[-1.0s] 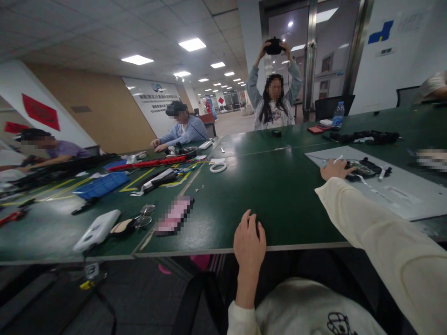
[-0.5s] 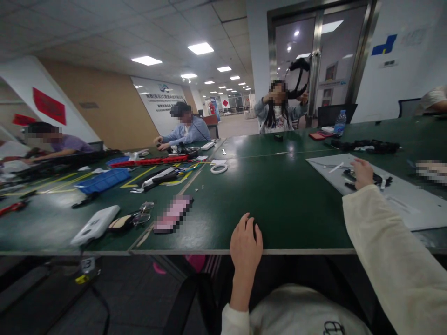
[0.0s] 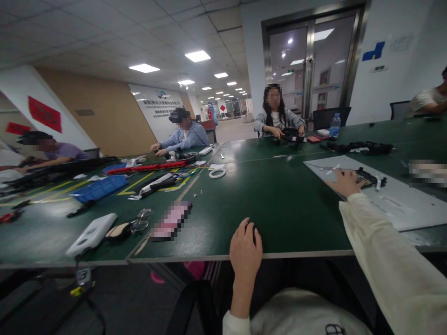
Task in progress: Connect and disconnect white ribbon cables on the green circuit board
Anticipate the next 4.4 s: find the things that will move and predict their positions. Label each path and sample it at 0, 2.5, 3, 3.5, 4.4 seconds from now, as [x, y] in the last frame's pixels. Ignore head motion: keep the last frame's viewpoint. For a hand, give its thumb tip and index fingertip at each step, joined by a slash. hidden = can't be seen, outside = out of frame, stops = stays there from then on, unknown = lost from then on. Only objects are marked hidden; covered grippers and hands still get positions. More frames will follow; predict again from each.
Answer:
green circuit board with black frame and wires: [363, 178] hidden [293, 178] [281, 195] [281, 194]
left hand: [255, 231]/[255, 225] [255, 231]/[256, 224] [255, 231]/[256, 224] [256, 230]/[257, 224] [294, 184]/[289, 180]

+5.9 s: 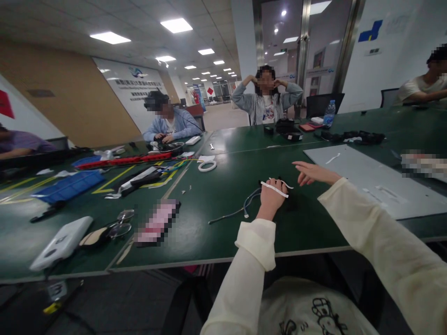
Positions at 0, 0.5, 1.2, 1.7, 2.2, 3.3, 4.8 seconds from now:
green circuit board with black frame and wires: [275, 193] [274, 191] [273, 189] [272, 191] [272, 193] [275, 194] [266, 187]
gray flat panel: [367, 179] [367, 179] [367, 179] [367, 179] [367, 179] [364, 179] [272, 192]
long white strip: [275, 189] [260, 168] [257, 168] [260, 183] [269, 199] [282, 204] [271, 206]
short white strip: [332, 158] [328, 157] [294, 150] [267, 183] [272, 190] [272, 190] [256, 185]
left hand: [286, 186]/[282, 185] [281, 183]/[278, 180] [281, 183]/[277, 180] [280, 190]/[280, 185] [282, 191]/[283, 186] [288, 189]/[277, 186] [271, 180]/[264, 181]
right hand: [297, 168]/[294, 165] [329, 146]/[326, 150] [296, 156]/[295, 159] [267, 189]/[261, 188] [274, 189]/[268, 183] [328, 172]/[333, 170] [306, 181]/[312, 174]

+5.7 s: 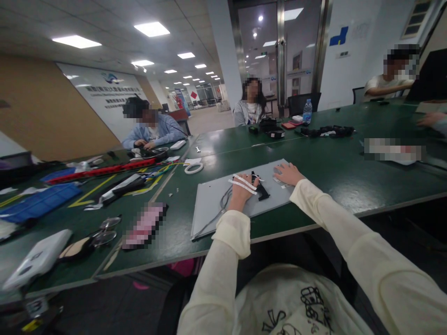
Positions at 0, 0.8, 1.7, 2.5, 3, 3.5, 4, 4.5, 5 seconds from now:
left hand: [258, 179]/[251, 181] [260, 179]/[256, 180] [252, 176]/[253, 175] [256, 178]/[258, 177] [255, 179]/[258, 176] [256, 177]/[257, 178] [256, 176]/[256, 168] [261, 179]/[262, 173] [261, 180]/[260, 174]
right hand: [274, 174]/[275, 167] [280, 172]/[281, 167] [277, 176]/[273, 170] [271, 180]/[269, 181] [269, 186]/[261, 178] [270, 189]/[263, 181] [270, 177]/[265, 175] [262, 181]/[262, 183] [262, 185]/[264, 187]

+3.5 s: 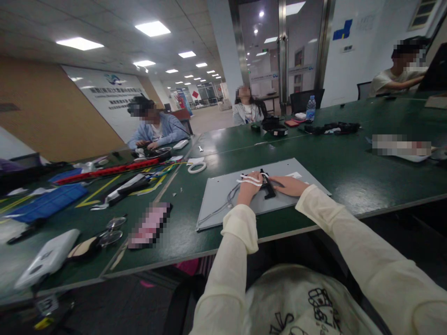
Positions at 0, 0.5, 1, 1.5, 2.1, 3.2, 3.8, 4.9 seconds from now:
short white strip: [251, 178] [250, 177] [256, 181] [255, 178] [263, 178] [266, 188] [260, 193] [260, 193]
left hand: [260, 176]/[261, 176] [260, 174]/[259, 166] [265, 178]/[266, 172] [265, 178]/[264, 173] [252, 165]/[265, 176] [264, 192]/[262, 188] [244, 204]/[238, 198] [246, 204]/[247, 205]
right hand: [274, 188]/[267, 179] [275, 175]/[270, 173] [266, 179]/[267, 182] [267, 183]/[268, 186] [274, 175]/[278, 181] [275, 186]/[281, 186] [282, 182]/[282, 181] [261, 200]/[254, 184]

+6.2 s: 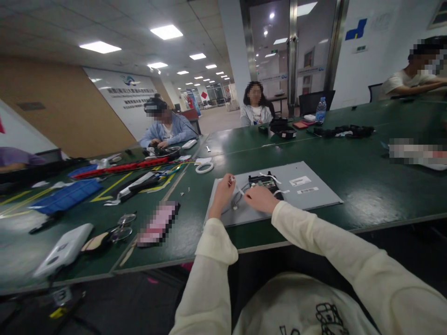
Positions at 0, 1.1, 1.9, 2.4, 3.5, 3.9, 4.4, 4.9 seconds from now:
left hand: [234, 179]/[235, 177] [238, 190]/[240, 186] [233, 185]/[232, 184] [232, 184]/[231, 184] [235, 187]/[234, 184] stops
right hand: [245, 195]/[249, 201] [245, 210]/[241, 206] [245, 214]/[244, 210] [243, 221]/[242, 209] [248, 213]/[244, 211] [248, 215]/[242, 211] [246, 218]/[239, 211] [246, 224]/[238, 211]

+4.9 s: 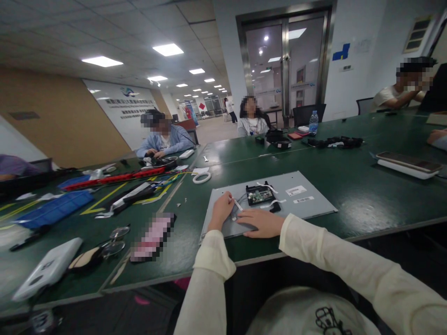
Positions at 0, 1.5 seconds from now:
green circuit board with black frame and wires: [261, 195] [317, 172]
gray flat panel: [267, 203] [332, 182]
long white strip: [237, 205] [301, 165]
right hand: [245, 236]/[237, 223] [284, 172]/[287, 167]

